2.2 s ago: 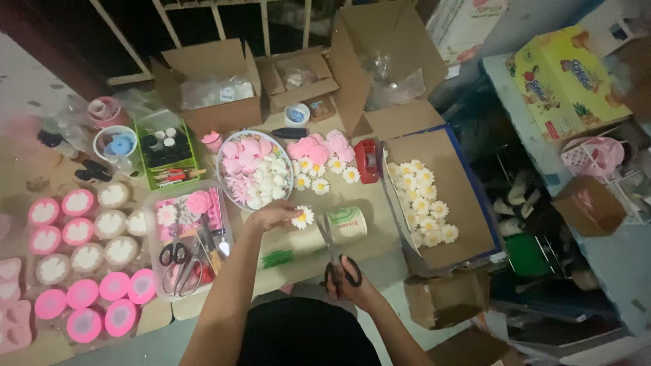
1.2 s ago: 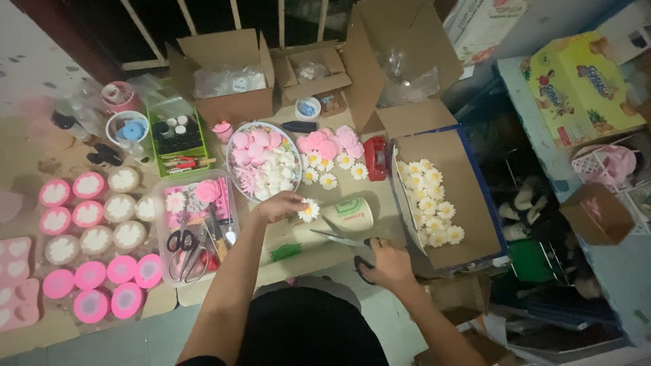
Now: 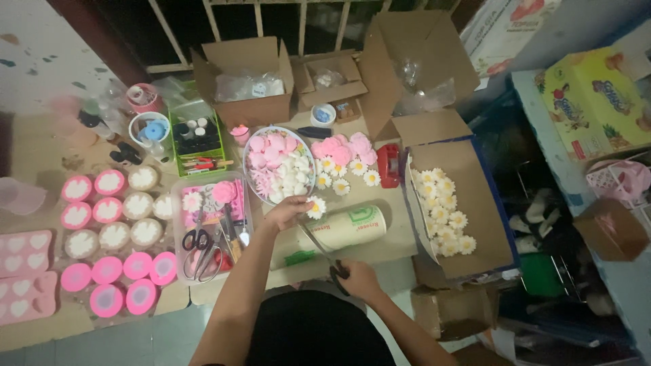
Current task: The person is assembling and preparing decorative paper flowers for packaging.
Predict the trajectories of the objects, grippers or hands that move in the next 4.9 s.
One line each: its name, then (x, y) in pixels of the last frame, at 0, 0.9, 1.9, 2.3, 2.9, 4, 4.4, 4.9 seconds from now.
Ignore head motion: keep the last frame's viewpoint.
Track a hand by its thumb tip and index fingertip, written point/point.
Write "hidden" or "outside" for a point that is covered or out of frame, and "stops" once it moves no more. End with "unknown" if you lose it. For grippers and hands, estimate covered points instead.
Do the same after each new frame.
black-handled scissors: (330, 259) (327, 261) (429, 229) stops
white daisy with yellow center: (315, 207) (316, 197) (355, 155) (371, 150) (389, 178) (379, 153) (378, 154) (373, 153)
left hand: (312, 203)/(315, 202) (314, 194)/(315, 195) (346, 149)/(350, 151) (363, 143)/(368, 148) (397, 165)/(397, 144) (377, 153)/(375, 139) stops
right hand: (333, 274)/(341, 271) (328, 279)/(336, 274) (395, 194)/(395, 187) (388, 172)/(390, 171) (381, 178)/(383, 160) (416, 154)/(417, 134) (397, 159)/(405, 160) (393, 160)/(399, 157)

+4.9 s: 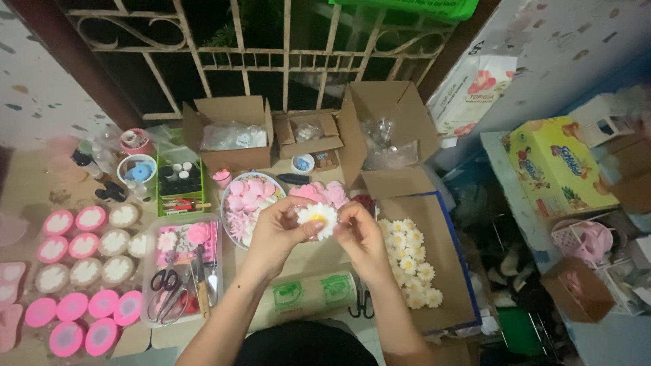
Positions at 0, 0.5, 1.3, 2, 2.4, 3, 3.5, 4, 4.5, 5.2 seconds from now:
white daisy with yellow center: (318, 221) (318, 215) (328, 217) (337, 222) (338, 215) (337, 223) (339, 230) (341, 242) (359, 235) (413, 253)
left hand: (320, 225)/(317, 207) (314, 217)/(314, 200) (327, 218)/(330, 201) (340, 227)/(339, 190) (338, 223)/(326, 182) (337, 230)/(335, 215) (337, 234)/(339, 222) (343, 246)/(357, 222) (362, 235)/(363, 225) (299, 237)/(294, 232)
right hand: (335, 228)/(342, 225) (349, 209)/(353, 210) (333, 216)/(328, 198) (366, 221)/(366, 211) (347, 224)/(347, 218) (353, 219)/(356, 216) (348, 211)/(347, 211) (343, 233)/(330, 232) (386, 248)/(375, 241) (413, 251)/(419, 252)

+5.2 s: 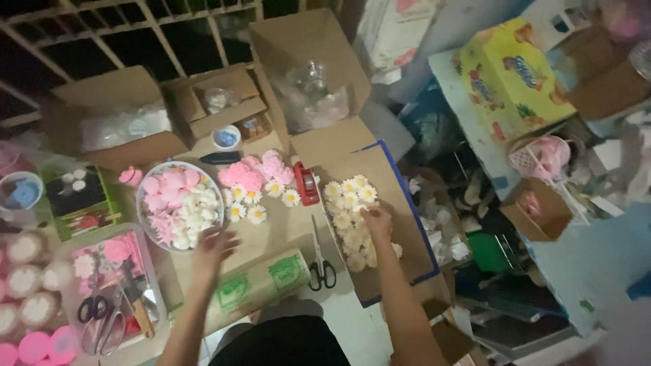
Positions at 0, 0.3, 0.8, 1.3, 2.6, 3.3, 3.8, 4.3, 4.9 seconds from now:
roll of plastic wrap: (246, 291) (246, 291) (239, 290) (239, 272) (239, 268) (239, 260) (231, 270) (237, 268) (237, 268)
white daisy with yellow center: (256, 215) (256, 215) (256, 215) (256, 215) (256, 215) (256, 215) (256, 215) (253, 213) (210, 228)
left hand: (223, 234)/(219, 228) (117, 324)/(126, 324) (169, 319)/(175, 325) (172, 291)/(176, 289) (174, 279)/(174, 278) (149, 275)/(154, 272) (160, 259)/(158, 257) (155, 258)/(155, 257) (163, 252)/(162, 249)
right hand: (362, 210)/(369, 209) (354, 209)/(361, 209) (300, 248)/(303, 243) (289, 240)/(298, 243) (214, 264)/(214, 265) (249, 278)/(215, 244) (189, 268)/(199, 255) (250, 212)/(255, 206) (206, 228)/(208, 217)

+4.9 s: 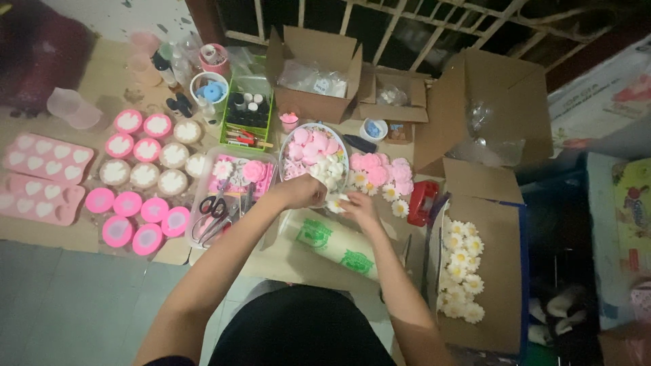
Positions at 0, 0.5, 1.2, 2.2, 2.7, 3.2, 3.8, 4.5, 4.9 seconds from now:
black-handled scissors: (402, 263) (402, 263) (402, 263) (402, 263) (402, 263) (404, 286) (398, 334) (333, 273) (350, 278)
white daisy with yellow center: (337, 202) (314, 212) stops
left hand: (317, 204)/(316, 202) (318, 203)/(316, 200) (317, 195)/(318, 195) (326, 204)/(328, 197) (316, 220)/(319, 211) (316, 211)/(318, 210) stops
right hand: (342, 202)/(345, 193) (325, 204)/(319, 200) (310, 223)/(308, 207) (312, 222)/(315, 205) (314, 221)/(316, 215) (403, 291)/(406, 289) (381, 349)/(388, 338) (342, 266)/(321, 283) (347, 293)/(368, 276)

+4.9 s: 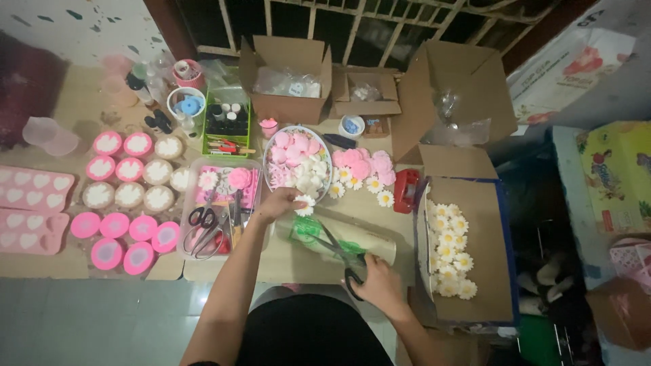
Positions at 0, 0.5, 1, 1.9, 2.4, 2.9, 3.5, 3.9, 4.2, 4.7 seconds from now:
black-handled scissors: (345, 258) (341, 254) (330, 249) (398, 255) (403, 265) stops
white daisy with yellow center: (304, 205) (304, 205) (306, 183) (345, 198) (359, 192) (395, 183) (422, 192) (420, 190) (408, 152) (413, 155)
left hand: (306, 206)/(308, 203) (305, 205)/(308, 201) (307, 184)/(305, 180) (342, 198)/(347, 193) (355, 191)/(359, 185) (395, 175)/(397, 176) (425, 178)/(428, 178) (416, 180)/(426, 175) (409, 152)/(408, 138) (417, 159)/(416, 141)
right hand: (344, 277)/(363, 259) (340, 270)/(356, 251) (330, 265)/(337, 257) (396, 248)/(397, 243) (378, 211)/(380, 213) (403, 188)/(406, 184) (433, 187)/(432, 170) (448, 183)/(440, 169) (440, 170)/(441, 162) (432, 163)/(434, 166)

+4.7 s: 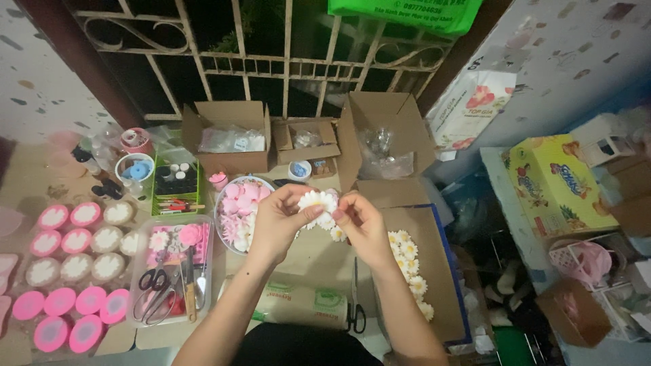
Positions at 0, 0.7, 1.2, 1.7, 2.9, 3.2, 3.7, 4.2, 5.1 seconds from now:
white daisy with yellow center: (317, 206) (325, 213) (332, 227) (333, 219) (336, 221) (344, 233) (369, 245) (391, 251) (419, 284)
left hand: (319, 210)/(317, 194) (326, 216)/(321, 202) (333, 232)/(335, 217) (344, 230)/(338, 203) (339, 229)/(341, 216) (347, 241)/(343, 214) (366, 253)/(383, 241) (391, 252)/(392, 244) (358, 246)/(357, 241)
right hand: (335, 211)/(340, 213) (337, 209)/(335, 198) (334, 218)/(326, 220) (345, 224)/(344, 216) (349, 206)/(348, 206) (350, 219)/(335, 214) (369, 236)/(358, 233) (405, 264)/(398, 253) (421, 282)/(423, 280)

